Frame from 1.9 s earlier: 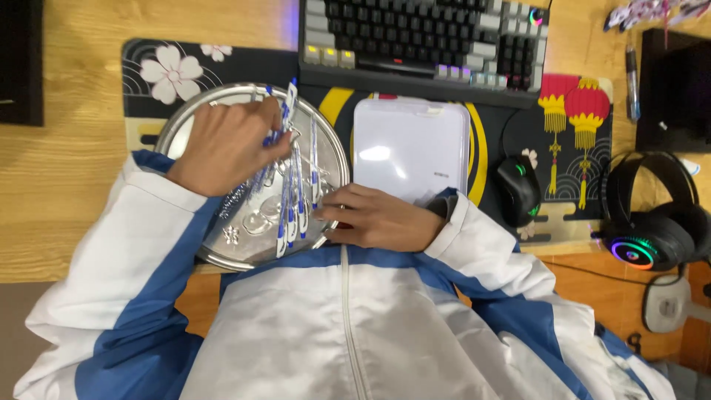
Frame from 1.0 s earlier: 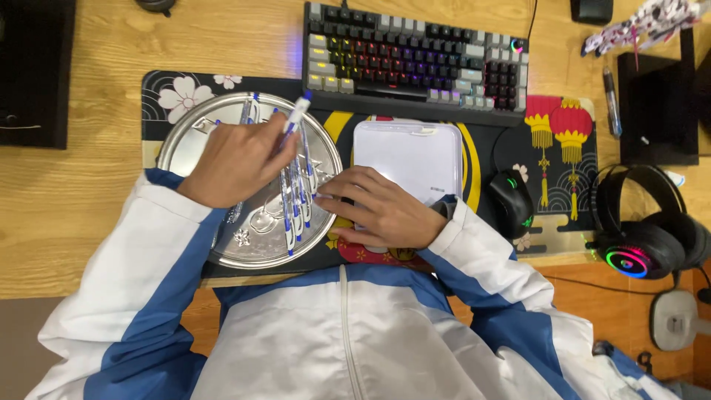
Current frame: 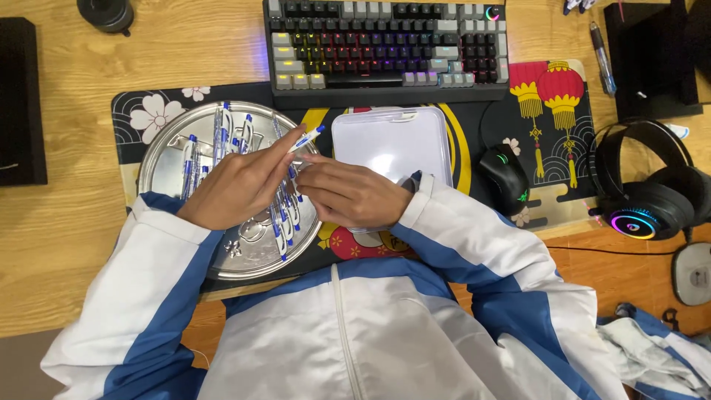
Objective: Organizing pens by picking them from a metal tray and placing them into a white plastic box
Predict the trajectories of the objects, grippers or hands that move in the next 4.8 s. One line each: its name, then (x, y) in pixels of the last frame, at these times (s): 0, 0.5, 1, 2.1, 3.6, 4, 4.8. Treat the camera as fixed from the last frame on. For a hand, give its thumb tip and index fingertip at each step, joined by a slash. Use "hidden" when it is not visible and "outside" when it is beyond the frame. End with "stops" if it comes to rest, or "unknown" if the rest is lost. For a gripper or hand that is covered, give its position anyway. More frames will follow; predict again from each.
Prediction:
clear pen with white clip: (291, 148) (287, 149) (294, 149) (294, 164) (283, 163) (285, 156) (305, 182)
blue pen plunger: hidden hidden hidden hidden (314, 140) (309, 127) (349, 165)
left hand: (284, 164)/(304, 131) (281, 161)/(299, 129) (285, 168)/(303, 130) (282, 178)/(303, 142) (280, 172)/(297, 150) (279, 170)/(292, 135) (298, 190)/(311, 177)
right hand: (309, 197)/(298, 191) (309, 191)/(296, 185) (307, 197)/(294, 190) (406, 105)/(412, 121) (337, 163)/(332, 175) (296, 209)/(292, 209) (347, 148)/(348, 188)

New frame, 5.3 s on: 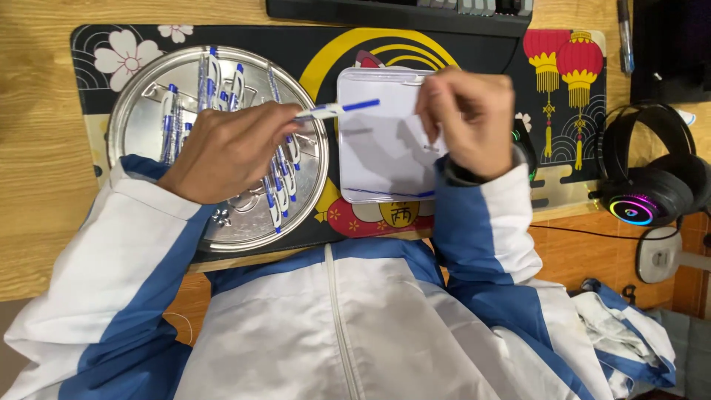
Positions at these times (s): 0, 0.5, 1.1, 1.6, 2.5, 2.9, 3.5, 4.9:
clear pen with white clip: (300, 116) (314, 134) (318, 146) (312, 136) (314, 139) (314, 138) (318, 144) (317, 123)
blue pen plunger: (360, 106) (374, 128) (379, 139) (435, 189) stops
left hand: (293, 128)/(297, 120) (306, 138)/(308, 131) (299, 151)/(311, 152) (299, 145)/(305, 141) (302, 151)/(310, 138) (302, 152)/(310, 137) (302, 143)/(323, 132) (298, 117)/(318, 108)
right hand: (428, 75)/(419, 120) (398, 142)/(388, 120) (400, 150)/(390, 133) (443, 200)/(435, 180) (441, 88)/(455, 90) (449, 80)/(462, 79) (413, 133)/(420, 129) (398, 197)/(396, 178)

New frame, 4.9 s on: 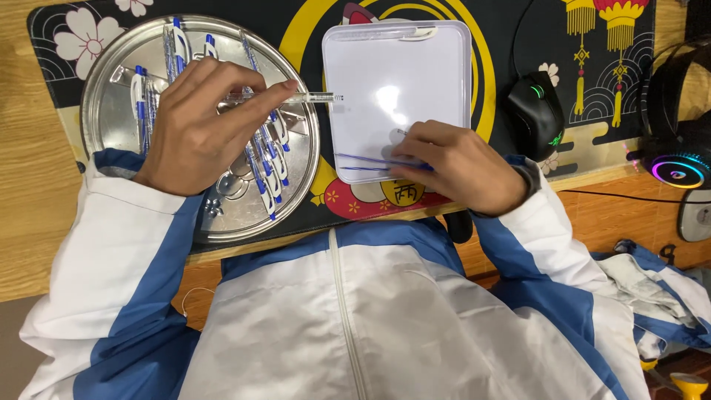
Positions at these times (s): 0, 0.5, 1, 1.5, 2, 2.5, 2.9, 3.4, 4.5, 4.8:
clear pen with white clip: (293, 99) (294, 113) (289, 116) (287, 116) (288, 112) (294, 111) (283, 106) stops
left hand: (272, 93)/(291, 81) (265, 109)/(298, 98) (273, 122)/(297, 114) (274, 121)/(296, 114) (275, 118)/(301, 101) (268, 117)/(296, 110) (259, 110)/(291, 103) (260, 111)/(293, 104) (250, 109)/(295, 93) (252, 112)/(295, 91)
right hand: (396, 175)/(394, 154) (425, 108)/(423, 102) (450, 35)/(456, 36) (457, 37)/(454, 33) (462, 32)/(461, 29) (341, 122)/(332, 102) (398, 104)/(394, 100) (454, 56)/(454, 54) (457, 51)/(467, 37) (456, 41)/(467, 27)

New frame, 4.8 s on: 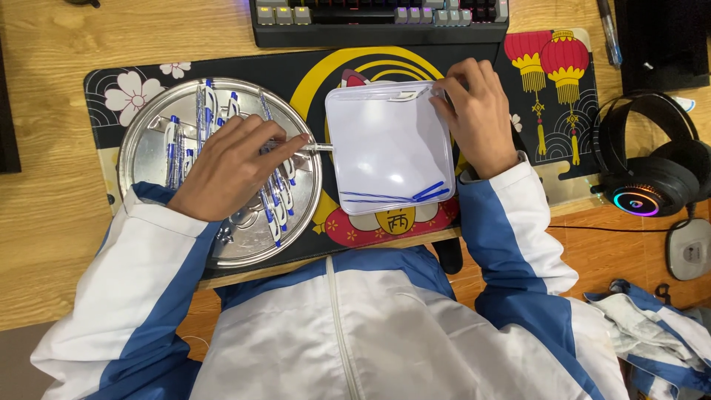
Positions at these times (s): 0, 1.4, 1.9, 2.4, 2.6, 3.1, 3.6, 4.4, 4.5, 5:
clear pen with white clip: (297, 148) (296, 148) (297, 148) (297, 148) (297, 149) (300, 149) (305, 160) (378, 115) (381, 102) (381, 102)
left hand: (267, 152)/(304, 134) (271, 150)/(304, 136) (267, 151)/(303, 136) (267, 152)/(304, 137) (269, 152)/(304, 137) (273, 151)/(304, 136) (287, 162)/(308, 140) (283, 142)/(299, 126) stops
right hand: (434, 97)/(441, 86) (431, 96)/(437, 90) (427, 97)/(437, 97) (431, 91)/(438, 92) (432, 90)/(441, 90) (434, 94)/(440, 100) (324, 170)/(328, 160) (394, 140)/(399, 117) (393, 153)/(397, 142) (388, 152)/(386, 133)

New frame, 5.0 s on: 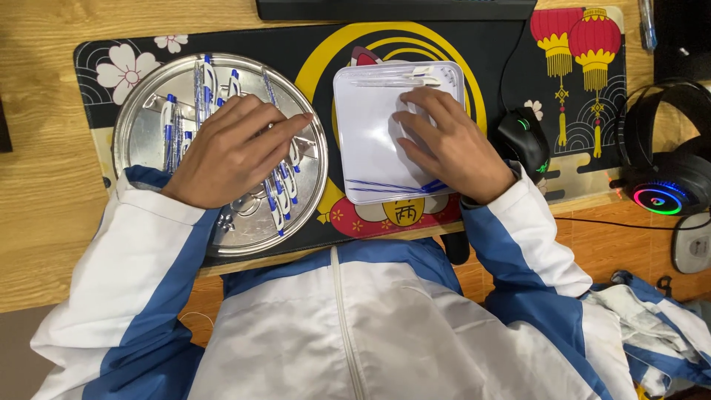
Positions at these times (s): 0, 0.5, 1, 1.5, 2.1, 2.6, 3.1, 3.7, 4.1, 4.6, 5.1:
clear pen with white clip: hidden hidden hidden hidden hidden (243, 125) (251, 111) (281, 120) (283, 125) (292, 120) (292, 126)
blue pen plunger: hidden hidden hidden hidden hidden hidden (270, 78) (308, 88) (307, 91) (307, 84) (314, 90)
left hand: (290, 132)/(307, 116) (278, 121)/(290, 102) (280, 132)/(281, 89) (275, 141)/(282, 101) (274, 138)/(287, 118) (254, 120)/(255, 89) (261, 105)/(270, 68) (271, 130)/(294, 80) (276, 136)/(297, 84) (265, 150)/(295, 79) (275, 144)/(301, 88)
right hand: (400, 141)/(399, 120) (327, 149)/(332, 136) (328, 150)/(333, 142) (329, 148)/(335, 147) (327, 151)/(332, 149) (330, 152)/(333, 151) (327, 148)/(329, 149) (305, 181)/(302, 180) (288, 191)/(289, 188) (286, 187)/(300, 185) (289, 177)/(301, 186)

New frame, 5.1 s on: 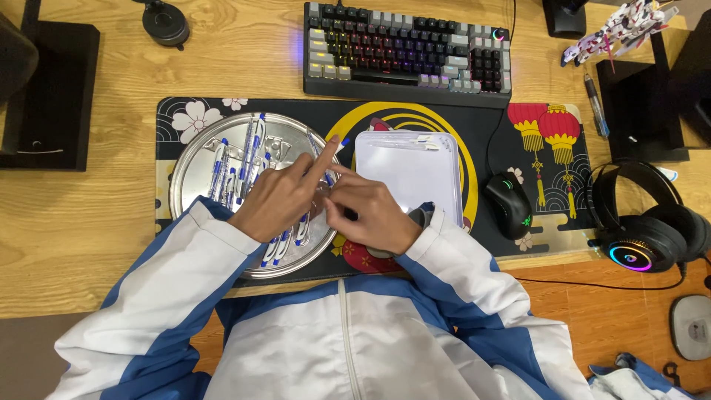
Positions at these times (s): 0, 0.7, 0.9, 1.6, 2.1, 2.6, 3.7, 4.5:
clear pen with white clip: (325, 167) (335, 179) (325, 168) (308, 154) (311, 156) (315, 159) (311, 162) (313, 166)
blue pen plunger: (344, 142) (365, 170) (379, 154) (375, 181) (434, 198) (440, 217) hidden hidden
left hand: (307, 182)/(336, 140) (328, 185)/(350, 162) (324, 176)/(341, 158) (310, 158)/(314, 153) (312, 160)/(321, 153) (315, 163)/(323, 156) (314, 167)/(320, 160) (316, 170)/(322, 166)
right hand: (320, 205)/(327, 214) (367, 156)/(370, 197) (401, 140)/(396, 184) (390, 183)/(387, 176) (447, 200)/(446, 197) (456, 218)/(454, 217) (420, 225)/(417, 217) (373, 250)/(374, 242)

